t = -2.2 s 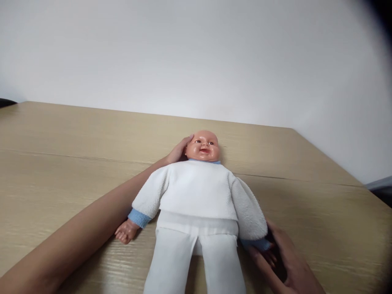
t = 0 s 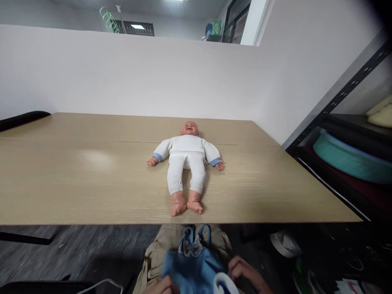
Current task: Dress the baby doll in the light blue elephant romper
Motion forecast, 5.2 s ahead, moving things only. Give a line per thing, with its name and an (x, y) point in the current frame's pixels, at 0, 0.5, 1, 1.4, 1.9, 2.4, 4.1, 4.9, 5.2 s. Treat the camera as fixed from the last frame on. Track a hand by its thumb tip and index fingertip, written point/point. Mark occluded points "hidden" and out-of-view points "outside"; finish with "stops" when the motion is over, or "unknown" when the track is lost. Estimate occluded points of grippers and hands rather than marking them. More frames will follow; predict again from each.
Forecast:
light blue elephant romper: (195, 268) (196, 270) (202, 278) (204, 282) (199, 224) (189, 175) (189, 192) (192, 183) (190, 192)
right hand: (234, 287)/(230, 287) (200, 251)/(193, 239) (216, 259)/(207, 259) (229, 222)/(226, 228) (213, 206)/(203, 179) (193, 164)/(186, 158) (192, 187)/(192, 179) (190, 179)/(198, 178) (189, 187)/(187, 184)

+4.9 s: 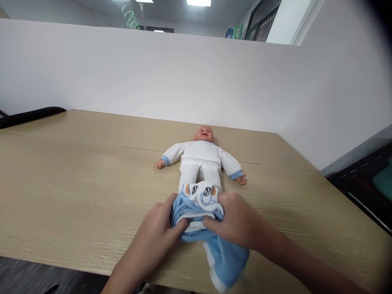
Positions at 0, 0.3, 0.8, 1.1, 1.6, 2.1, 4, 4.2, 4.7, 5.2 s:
light blue elephant romper: (207, 228) (203, 239) (200, 242) (200, 231) (198, 213) (206, 219) (219, 218) (216, 213) (213, 209) (216, 228)
left hand: (189, 216)/(187, 210) (182, 233)/(184, 222) (180, 233)/(179, 211) (178, 218)/(180, 203) (177, 203)/(179, 186) (210, 194)/(206, 184) (218, 213)/(221, 215) (201, 229)/(220, 217) (207, 227)/(218, 217) (215, 223)/(229, 214)
right hand: (205, 219)/(216, 221) (202, 230)/(199, 224) (200, 233)/(190, 218) (198, 228)/(194, 216) (209, 207)/(207, 195) (221, 206)/(216, 187) unknown

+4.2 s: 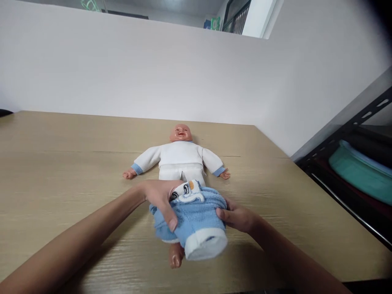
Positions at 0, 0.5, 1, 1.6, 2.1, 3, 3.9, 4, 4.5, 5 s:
light blue elephant romper: (191, 216) (189, 212) (195, 230) (197, 236) (191, 220) (190, 216) (181, 209) (181, 209) (181, 198) (182, 198)
left hand: (171, 241)/(195, 220) (179, 235)/(194, 220) (190, 228)/(206, 214) (192, 241)/(195, 217) (192, 226)/(198, 206) (191, 223)/(188, 203) (161, 174)/(159, 180) (161, 174)/(160, 181) (167, 161)/(166, 164) (166, 161)/(164, 170)
right hand: (216, 215)/(206, 217) (204, 218)/(196, 197) (210, 243)/(217, 216) (215, 249)/(214, 237) (216, 223)/(213, 219) (215, 227)/(209, 203) (200, 178)/(200, 183) (201, 178)/(202, 184) (195, 161)/(196, 165) (200, 162)/(197, 170)

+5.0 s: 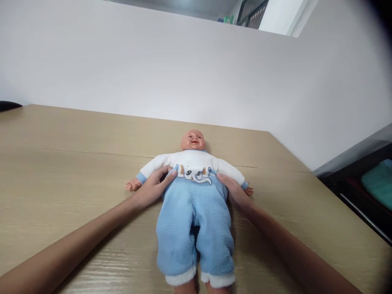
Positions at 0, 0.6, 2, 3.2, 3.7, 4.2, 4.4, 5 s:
baby doll in white top: (195, 182) (196, 184) (193, 186) (195, 184) (193, 191) stops
light blue elephant romper: (195, 216) (197, 218) (190, 220) (194, 214) (190, 224) stops
left hand: (178, 171)/(174, 180) (168, 180)/(171, 181) (170, 177)/(174, 173) (164, 184)/(160, 187) (165, 173)/(164, 176) (176, 179)/(175, 179) (177, 173)/(176, 178) (162, 169)/(162, 167)
right hand: (216, 174)/(212, 182) (220, 183)/(214, 176) unknown

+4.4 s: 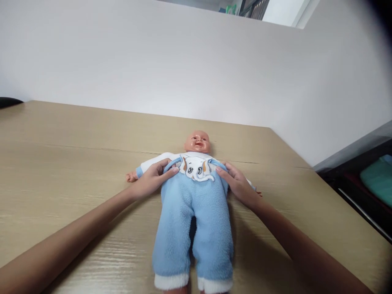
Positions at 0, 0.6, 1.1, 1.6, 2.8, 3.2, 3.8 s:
left hand: (180, 169)/(178, 173) (165, 164)/(165, 162) (166, 173)/(167, 171) (153, 166)/(156, 164) (177, 155)/(174, 156) unknown
right hand: (216, 170)/(214, 173) (174, 151)/(174, 152) (163, 156)/(156, 151) (172, 158)/(163, 156) (188, 163)/(195, 161) (191, 159)/(198, 160) (235, 190)/(236, 174)

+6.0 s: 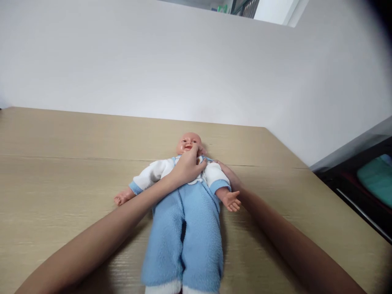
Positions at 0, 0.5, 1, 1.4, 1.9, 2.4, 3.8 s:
left hand: (205, 160)/(205, 155) (205, 162)/(208, 159) (204, 164)/(208, 159) (207, 163)/(206, 159) (216, 171)/(213, 165) (220, 188)/(213, 185) (232, 187)/(230, 172)

